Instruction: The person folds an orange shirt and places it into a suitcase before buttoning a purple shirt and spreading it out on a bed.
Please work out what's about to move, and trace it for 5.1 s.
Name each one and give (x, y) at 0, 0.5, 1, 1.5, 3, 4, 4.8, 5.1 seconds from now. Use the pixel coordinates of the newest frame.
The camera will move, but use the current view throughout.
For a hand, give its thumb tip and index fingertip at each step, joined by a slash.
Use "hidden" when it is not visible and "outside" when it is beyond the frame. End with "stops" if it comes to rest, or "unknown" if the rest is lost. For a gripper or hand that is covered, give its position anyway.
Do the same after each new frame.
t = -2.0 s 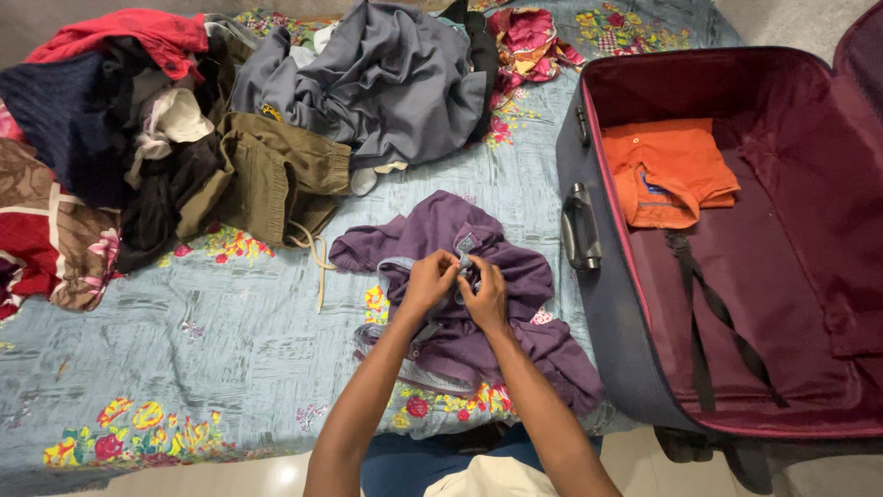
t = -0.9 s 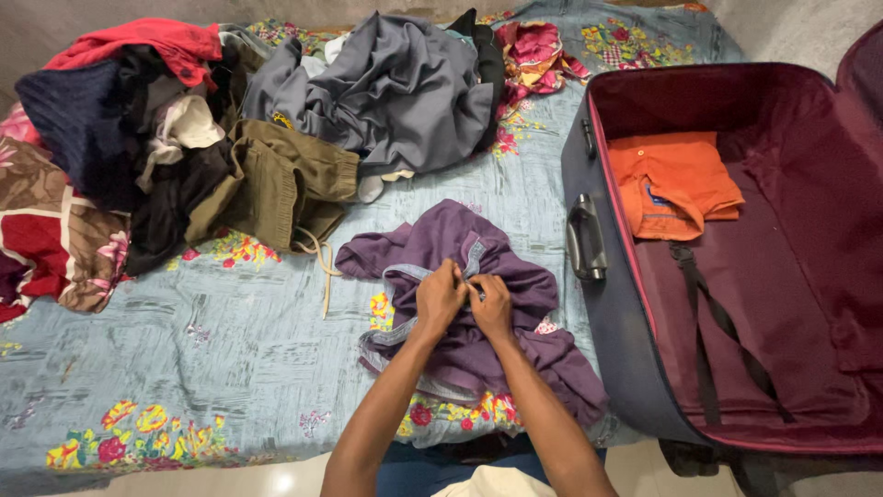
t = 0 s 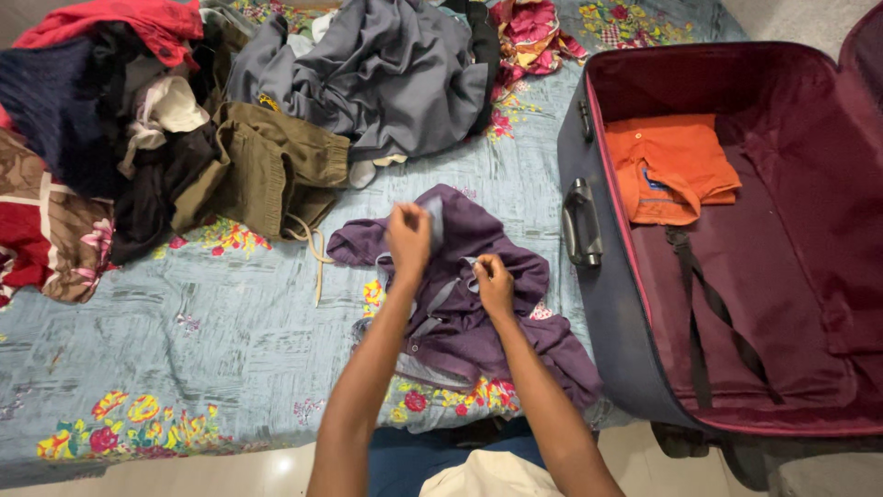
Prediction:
left hand: (425, 208)/(416, 211) (419, 293)/(412, 279) (384, 335)/(365, 322) (385, 317)/(368, 305) (464, 372)/(450, 348) (353, 306)/(333, 306) (377, 361)/(366, 349) (328, 359)/(328, 350)
right hand: (477, 265)/(480, 262) (488, 262)/(492, 259) (497, 253)/(521, 231) (450, 311)/(449, 296) (474, 321)/(475, 311) (474, 230)/(480, 202) (437, 245)/(424, 234) (472, 174)/(473, 172)

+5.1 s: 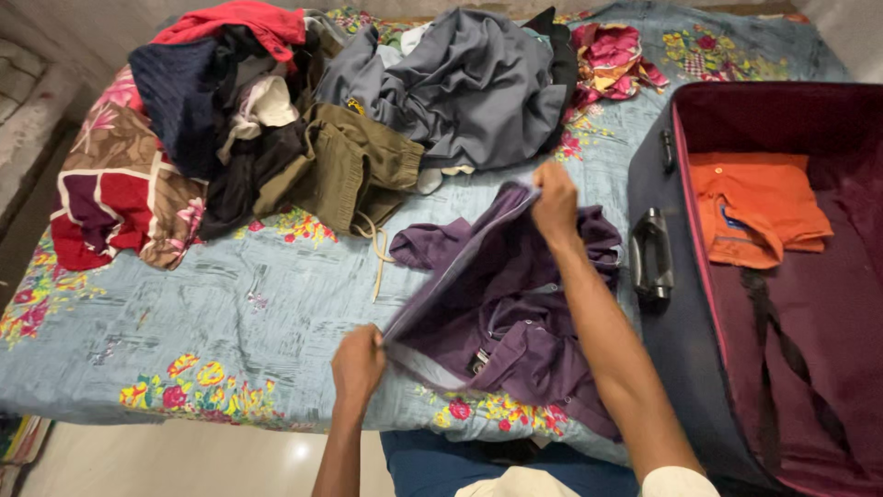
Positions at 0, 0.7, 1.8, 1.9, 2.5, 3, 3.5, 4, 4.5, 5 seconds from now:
left hand: (376, 350)/(377, 341) (480, 359)/(468, 334) (440, 382)/(438, 378) (435, 382)/(428, 378) (425, 392)/(424, 378) (489, 284)/(482, 268) (504, 305)/(511, 285) (420, 309)/(405, 277) (449, 376)/(435, 360) (409, 299)/(405, 301)
right hand: (535, 185)/(537, 184) (505, 332)/(505, 307) (553, 319)/(553, 311) (547, 328)/(549, 321) (560, 289)/(561, 273) (509, 327)/(511, 307) (523, 290)/(528, 274) (538, 207)/(543, 206) (574, 256)/(598, 239) (504, 300)/(510, 281)

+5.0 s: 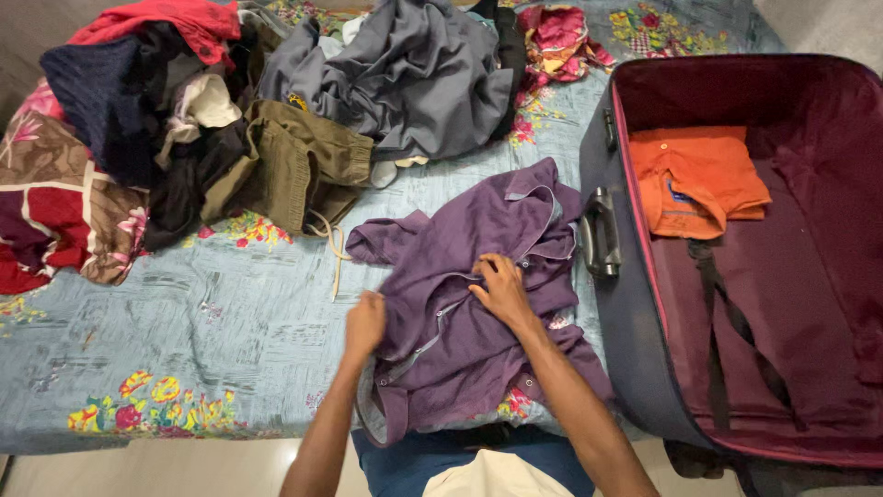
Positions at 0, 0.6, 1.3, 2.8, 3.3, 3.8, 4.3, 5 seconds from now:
purple button-up shirt: (472, 301) (449, 286) (447, 289) (444, 286) (439, 299) (437, 317) stops
left hand: (378, 296)/(375, 299) (440, 330)/(430, 310) (439, 348)/(438, 335) (386, 354)/(369, 335) (363, 356)/(342, 356) (463, 292)/(442, 256) (447, 340)/(446, 332) (517, 283)/(511, 241)
right hand: (471, 291)/(476, 272) (479, 305)/(484, 293) (506, 277)/(500, 270) (462, 353)/(455, 331) (521, 265)/(530, 233) (509, 335)/(507, 324) (522, 269)/(527, 241) (556, 263)/(564, 250)

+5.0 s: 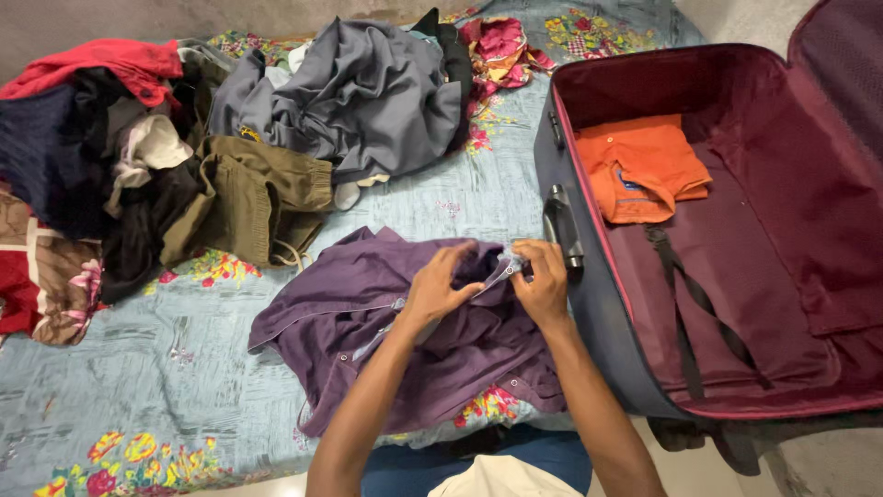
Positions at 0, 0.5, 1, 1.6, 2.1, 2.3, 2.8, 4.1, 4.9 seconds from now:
purple button-up shirt: (407, 329) (413, 328) (421, 323) (422, 311) (414, 310) (413, 306) (423, 306) (413, 297) (416, 306)
left hand: (479, 287)/(468, 247) (486, 299)/(483, 262) (468, 211)/(452, 215) (452, 291)/(440, 266) (390, 376)/(364, 348) (373, 369)/(344, 346) (402, 340)/(376, 322) (451, 409)/(460, 372) (365, 295)/(352, 276)
right hand: (512, 263)/(517, 249) (502, 351)/(496, 330) (493, 353)/(499, 340) (495, 346)/(500, 338) (478, 234)/(487, 198) (492, 280)/(508, 244) (530, 311)/(538, 299) (462, 283)/(467, 258) (489, 328)/(497, 308)

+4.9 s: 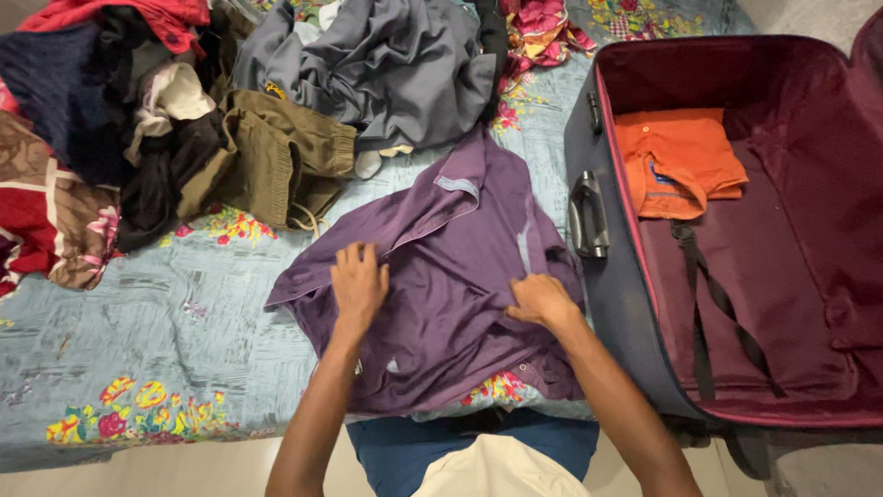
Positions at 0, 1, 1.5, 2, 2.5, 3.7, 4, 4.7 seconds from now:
purple button-up shirt: (435, 283) (451, 295) (455, 298) (459, 295) (460, 295) (452, 283) (472, 283) (460, 276)
left hand: (385, 268)/(373, 247) (354, 288)/(322, 275) (346, 301)/(335, 293) (381, 334)/(369, 321) (369, 315)/(353, 290) (348, 237)/(341, 210) (390, 289)/(347, 278) (404, 277)/(361, 255)
right hand: (506, 311)/(516, 292) (509, 219)/(533, 201) (443, 278)/(445, 250) (416, 311)/(400, 288) (438, 251)/(435, 236) (483, 245)/(487, 214) (493, 274)/(487, 231) (497, 266)/(491, 236)

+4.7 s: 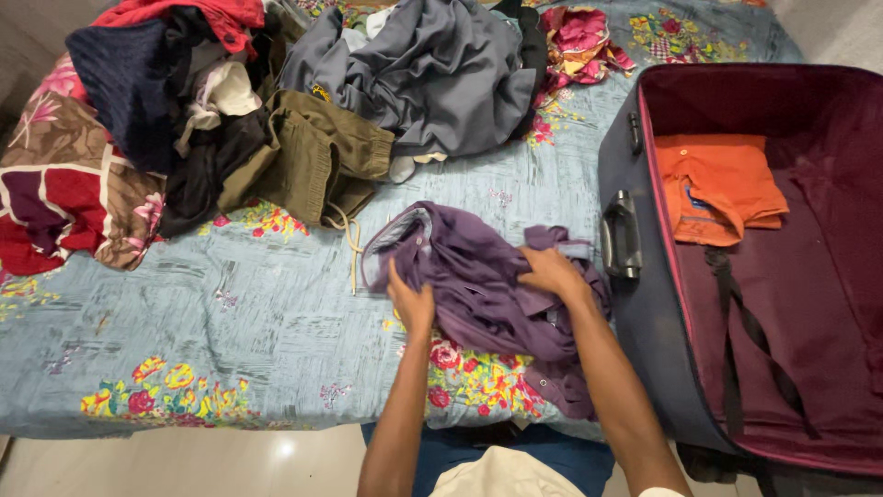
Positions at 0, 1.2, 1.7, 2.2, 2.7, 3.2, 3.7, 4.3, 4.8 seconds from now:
purple button-up shirt: (483, 287) (454, 321) (457, 317) (464, 297) (461, 299) (452, 298) (458, 296) stops
left hand: (428, 284)/(388, 258) (373, 362)/(363, 354) (410, 223)/(387, 222) (411, 227)/(379, 207) (379, 338)/(369, 344) (372, 341)/(361, 339) (442, 430)/(440, 410) (384, 401)/(389, 395) (176, 348)/(191, 348)
right hand: (521, 279)/(517, 250) (529, 314)/(549, 287) (492, 258)/(500, 243) (521, 260)/(542, 226) (540, 299)/(563, 277) (517, 328)/(521, 305) (525, 403)/(518, 384) (542, 337)/(543, 306) (532, 322)/(538, 295)

